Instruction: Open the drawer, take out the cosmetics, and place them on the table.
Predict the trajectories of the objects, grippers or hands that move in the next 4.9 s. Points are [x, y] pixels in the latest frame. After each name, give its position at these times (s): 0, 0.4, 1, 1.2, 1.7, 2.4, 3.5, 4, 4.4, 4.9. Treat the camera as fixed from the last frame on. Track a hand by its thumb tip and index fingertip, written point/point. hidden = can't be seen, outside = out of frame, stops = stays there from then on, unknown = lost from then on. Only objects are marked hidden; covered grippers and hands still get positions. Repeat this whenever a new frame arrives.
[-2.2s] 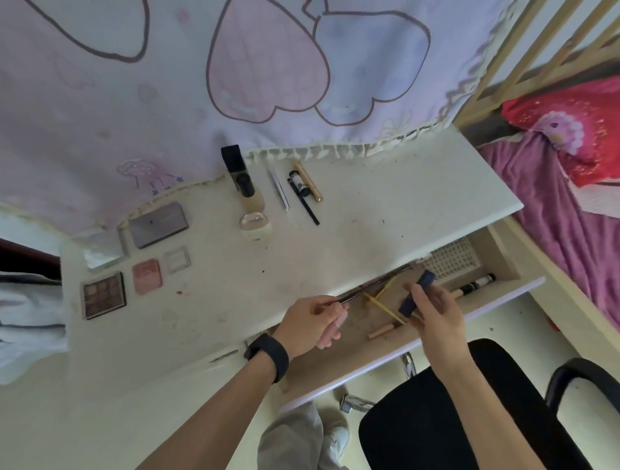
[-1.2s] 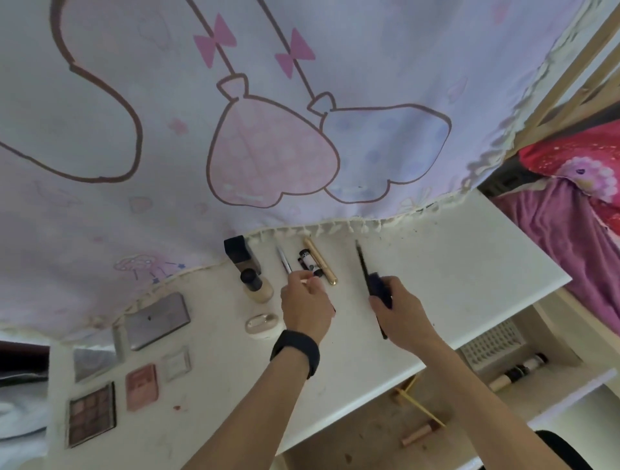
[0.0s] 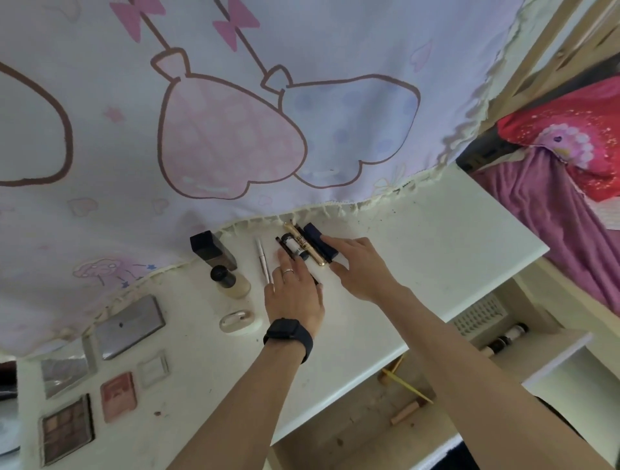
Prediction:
clear false eyelash tray: [479, 316] [479, 316] [479, 316] [481, 304] [498, 319] [447, 214] [428, 201] stops
wooden drawer with lilac front: [431, 397] [431, 397] [431, 397] [431, 397] [431, 397] [431, 397] [431, 397] [427, 386] [420, 384] [421, 389]
left hand: [317, 281]/[293, 251] [322, 290]/[306, 257] [437, 326]/[441, 292] [434, 320]/[442, 289] [435, 320]/[442, 288] [437, 321]/[442, 286] [434, 322]/[436, 293] [411, 398]/[408, 342] unknown
right hand: [332, 261]/[325, 233] [347, 270]/[343, 240] [469, 330]/[490, 334] [451, 314]/[495, 324] [509, 326]/[518, 329] [461, 219]/[458, 235] [486, 368]/[486, 361] [489, 376]/[481, 380] [488, 377]/[481, 382] [489, 359]/[494, 351]

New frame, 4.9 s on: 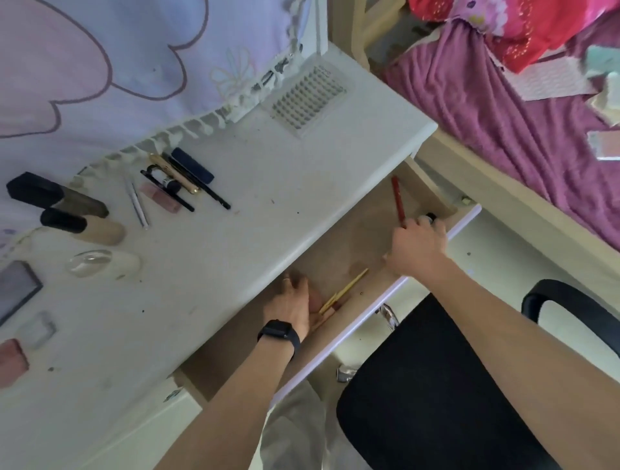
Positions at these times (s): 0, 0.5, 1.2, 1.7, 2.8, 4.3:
pink powder puff: [308, 294] [301, 303] [157, 295] [29, 373] outside outside
beige concealer with black cap: hidden [393, 252] [278, 217] [207, 162] [199, 150] [199, 150]
yellow brush with dark bristles: [343, 291] [343, 291] [343, 291] [343, 291] [343, 291] [314, 322]
left hand: [319, 312]/[302, 280] [317, 309]/[296, 291] [157, 275]/[166, 290] [45, 366]/[57, 360] outside [306, 330]/[303, 320]
right hand: [390, 251]/[399, 243] [405, 242]/[401, 229] [289, 226]/[284, 225] [206, 163]/[213, 159] [156, 335]/[165, 306] [341, 299]/[347, 297]

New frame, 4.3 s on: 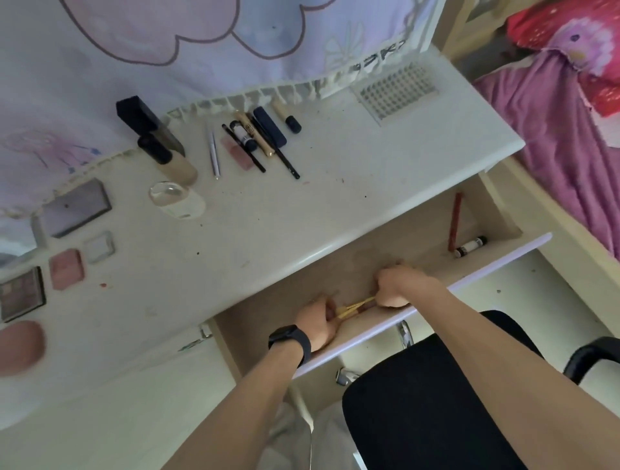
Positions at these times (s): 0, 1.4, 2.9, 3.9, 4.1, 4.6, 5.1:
yellow brush with dark bristles: [347, 311] [343, 206] [299, 139] stops
yellow brush with orange bristles: [365, 302] [402, 228] [310, 140] [306, 138] stops
slim peach cosmetic tube: [353, 313] [353, 313] [353, 313] [353, 313] [356, 311] [364, 305] [369, 294]
small white tube with black ends: [470, 247] [470, 247] [470, 247] [470, 247] [470, 247] [474, 243] [444, 241]
left hand: [337, 316]/[336, 307] [347, 201]/[351, 193] [295, 156]/[293, 116] [333, 215]/[346, 198] [371, 283]/[385, 279] [367, 301]/[361, 307] [372, 292]/[373, 293]
right hand: [380, 295]/[385, 295] [414, 245]/[414, 229] [300, 128]/[322, 123] [376, 239]/[379, 225] [427, 289]/[429, 277] [453, 262]/[463, 267] [468, 257]/[464, 236]

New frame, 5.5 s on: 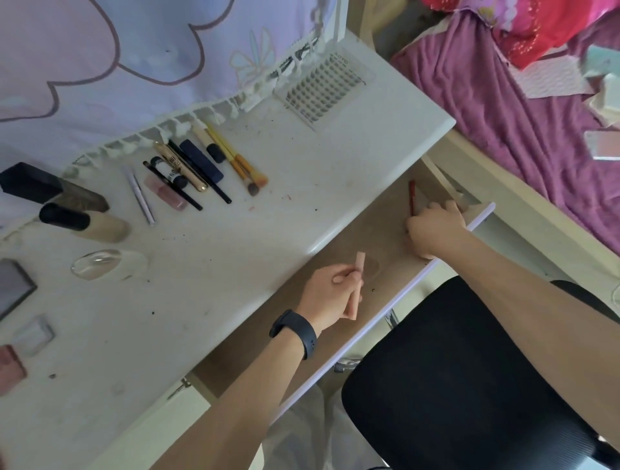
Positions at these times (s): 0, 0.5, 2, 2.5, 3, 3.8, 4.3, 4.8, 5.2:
slim peach cosmetic tube: [356, 285] [221, 224] [145, 190] [159, 200] stops
small white tube with black ends: [373, 239] [329, 250] [238, 149] stops
red lip pencil: [412, 198] [412, 198] [412, 198] [412, 198] [416, 195] [364, 184] [265, 146] [238, 140] [240, 142]
left hand: [354, 273]/[366, 273] [222, 218]/[219, 210] [219, 206]/[186, 171] [329, 241]/[332, 205] [328, 240]/[333, 202] [298, 263]/[295, 221] [283, 278]/[269, 230] stops
right hand: [418, 236]/[418, 234] [332, 246]/[322, 231] [265, 188]/[255, 157] [413, 275]/[411, 264] [412, 224]/[424, 206] [369, 200]/[366, 187] [283, 158]/[277, 146] [246, 171]/[243, 146] [257, 189]/[236, 157]

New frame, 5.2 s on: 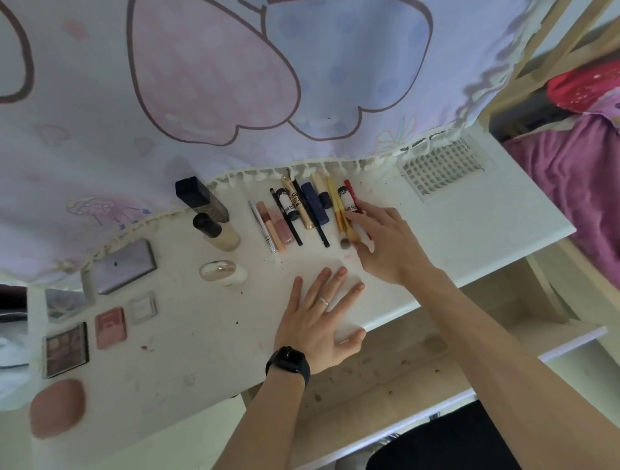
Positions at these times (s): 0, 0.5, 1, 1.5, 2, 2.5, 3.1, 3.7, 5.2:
wooden drawer with lilac front: [421, 378] [421, 378] [421, 378] [410, 374] [404, 357] [404, 352] [408, 321] [418, 311] outside
left hand: [357, 331]/[356, 281] [357, 331]/[356, 281] [356, 329]/[355, 279] [355, 328]/[353, 281] [356, 328]/[356, 280] [367, 363]/[356, 282] [355, 363]/[357, 285] [349, 350]/[353, 287] outside
right hand: [357, 241]/[346, 208] [365, 240]/[345, 215] [476, 372]/[518, 367] [463, 386]/[438, 374] [456, 362]/[424, 354] [442, 370]/[436, 352] [430, 341]/[420, 318] [401, 323]/[409, 313] unknown

